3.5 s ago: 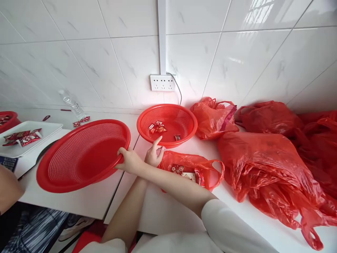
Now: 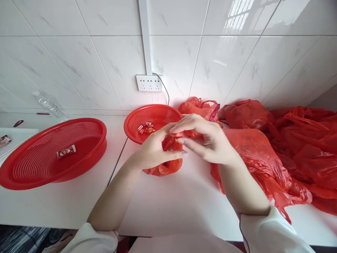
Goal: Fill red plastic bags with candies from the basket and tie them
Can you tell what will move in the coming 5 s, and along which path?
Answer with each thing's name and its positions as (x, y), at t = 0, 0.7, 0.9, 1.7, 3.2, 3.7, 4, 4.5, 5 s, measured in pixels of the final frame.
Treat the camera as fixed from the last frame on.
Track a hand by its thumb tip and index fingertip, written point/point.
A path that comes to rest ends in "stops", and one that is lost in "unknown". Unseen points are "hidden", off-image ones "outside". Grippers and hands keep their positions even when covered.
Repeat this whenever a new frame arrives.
red plastic bag: (166, 156) (162, 166) (162, 161) (168, 160) hidden hidden hidden hidden hidden
red plastic bag: hidden hidden hidden hidden hidden hidden hidden (190, 99) (168, 149)
left hand: (184, 150)/(183, 137) (173, 154)/(177, 148) (166, 142)/(175, 143) (146, 148)/(142, 154) (146, 161)/(145, 165) (145, 161)/(145, 165) (144, 160)/(145, 165) (154, 155)/(154, 152) (160, 144)/(166, 143)
right hand: (182, 141)/(174, 136) (180, 164)/(176, 163) (180, 137)/(173, 128) (199, 133)/(199, 150) unknown

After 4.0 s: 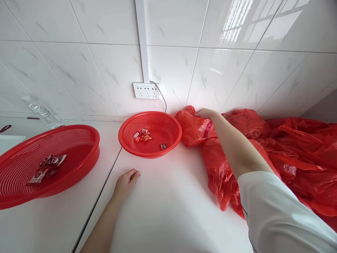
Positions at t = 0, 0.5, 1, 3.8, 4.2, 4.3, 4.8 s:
red plastic bag: hidden (187, 112) (163, 165) (168, 181) (164, 187) (161, 188) (160, 187)
left hand: (139, 173)/(140, 177) (149, 170)/(149, 166) (155, 158)/(162, 157) (161, 191)/(159, 190) (151, 192)/(152, 190) (155, 188)/(158, 183) (149, 192)/(159, 174)

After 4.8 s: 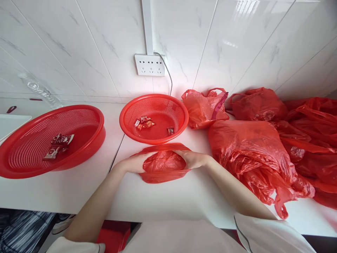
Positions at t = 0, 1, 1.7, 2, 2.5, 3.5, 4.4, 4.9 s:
red plastic basket: (154, 118) (154, 102) (159, 106) (157, 105) (157, 105) (154, 103) (155, 104) (171, 110)
gold and red candy: hidden (154, 126) (162, 132) (163, 127) (165, 129) (164, 160) stops
orange wrapped candy: hidden hidden hidden hidden hidden (161, 134) (166, 145) (168, 151)
orange wrapped candy: hidden hidden (147, 134) (147, 134) (147, 134) (147, 134) (147, 134) (154, 133)
left hand: (154, 168)/(163, 152) (151, 145)/(155, 142) (152, 147)/(158, 139) (152, 146)/(157, 140) (152, 146)/(157, 139) (151, 145)/(156, 136) (152, 145)/(157, 138) (157, 150)/(161, 144)
right hand: (181, 170)/(168, 149) (178, 125)/(176, 114) (163, 137)/(161, 136) (167, 129)/(163, 129) (166, 134)/(161, 130) (163, 134)/(162, 134) (165, 137)/(164, 141) (156, 143)/(151, 137)

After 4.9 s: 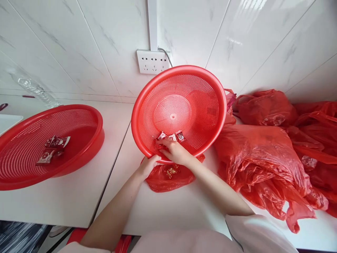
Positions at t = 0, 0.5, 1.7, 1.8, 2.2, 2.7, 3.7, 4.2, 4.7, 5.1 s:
red plastic basket: (178, 114) (163, 107) (168, 109) (167, 109) (167, 109) (178, 114) (169, 108) (166, 107) (168, 108) (164, 107)
orange wrapped candy: (173, 158) (175, 164) stops
orange wrapped candy: (159, 139) (168, 139) (178, 125) (179, 126) (172, 135) (160, 169) hidden hidden hidden hidden
small red and white candy: (162, 136) (162, 136) (162, 136) (162, 136) (162, 136) (164, 142) (159, 176) stops
white and red candy packet: (172, 138) (172, 138) (172, 138) (172, 138) hidden hidden hidden (173, 135) (178, 137) (178, 148)
left hand: (162, 157)/(166, 150) (157, 152)/(162, 142) (158, 153)/(163, 146) (158, 153)/(164, 146) (158, 153)/(164, 147) (163, 157)/(168, 152) (160, 154)/(166, 147) (159, 153)/(166, 147) (160, 153)/(167, 147) (158, 153)/(164, 146)
right hand: (161, 149)/(155, 142) (170, 138)/(167, 136) (179, 129)/(178, 126) (179, 128)/(178, 127) (173, 138)/(169, 137) (168, 146)/(161, 139) (171, 144)/(167, 148) (173, 135)/(171, 135) (177, 133)/(172, 136) (176, 141)/(173, 138)

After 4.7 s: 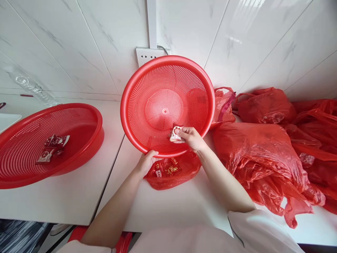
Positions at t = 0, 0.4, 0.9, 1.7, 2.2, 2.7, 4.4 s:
red plastic basket: (49, 144) (49, 144) (49, 144) (49, 144) (49, 144) (49, 144) (37, 147)
red plastic basket: (167, 106) (163, 105) (165, 107) (146, 91) (156, 95) (155, 94) (191, 57)
white and red candy packet: (177, 135) (178, 145) (174, 179) stops
small red candy: hidden (168, 135) (171, 133) (177, 132) (170, 160) hidden hidden
left hand: (160, 151)/(166, 145) (158, 150)/(164, 144) (158, 151)/(164, 143) (150, 147)/(155, 141) (155, 149)/(162, 144) (154, 149)/(161, 144) (105, 144)/(90, 142)
right hand: (176, 131)/(172, 134) (176, 138)/(173, 136) (168, 148)/(163, 143) (179, 135)/(177, 128) (172, 158)/(167, 160) (175, 171)/(170, 172) (209, 122)/(215, 114)

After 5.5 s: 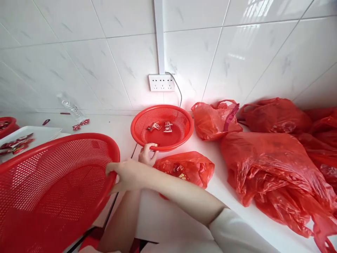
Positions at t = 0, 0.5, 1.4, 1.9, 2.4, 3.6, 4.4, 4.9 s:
red plastic basket: (53, 193) (63, 166) (66, 159) stops
red plastic bag: (185, 170) (185, 170) (181, 178) (195, 172) (200, 169) (173, 159) (184, 162) (186, 156)
right hand: (105, 197)/(107, 179) (93, 180)/(100, 158) (202, 174)/(197, 170) (199, 151)/(194, 157) (193, 135)/(191, 141) (191, 156)/(188, 164) (185, 137)/(182, 135) (228, 114)/(211, 121)

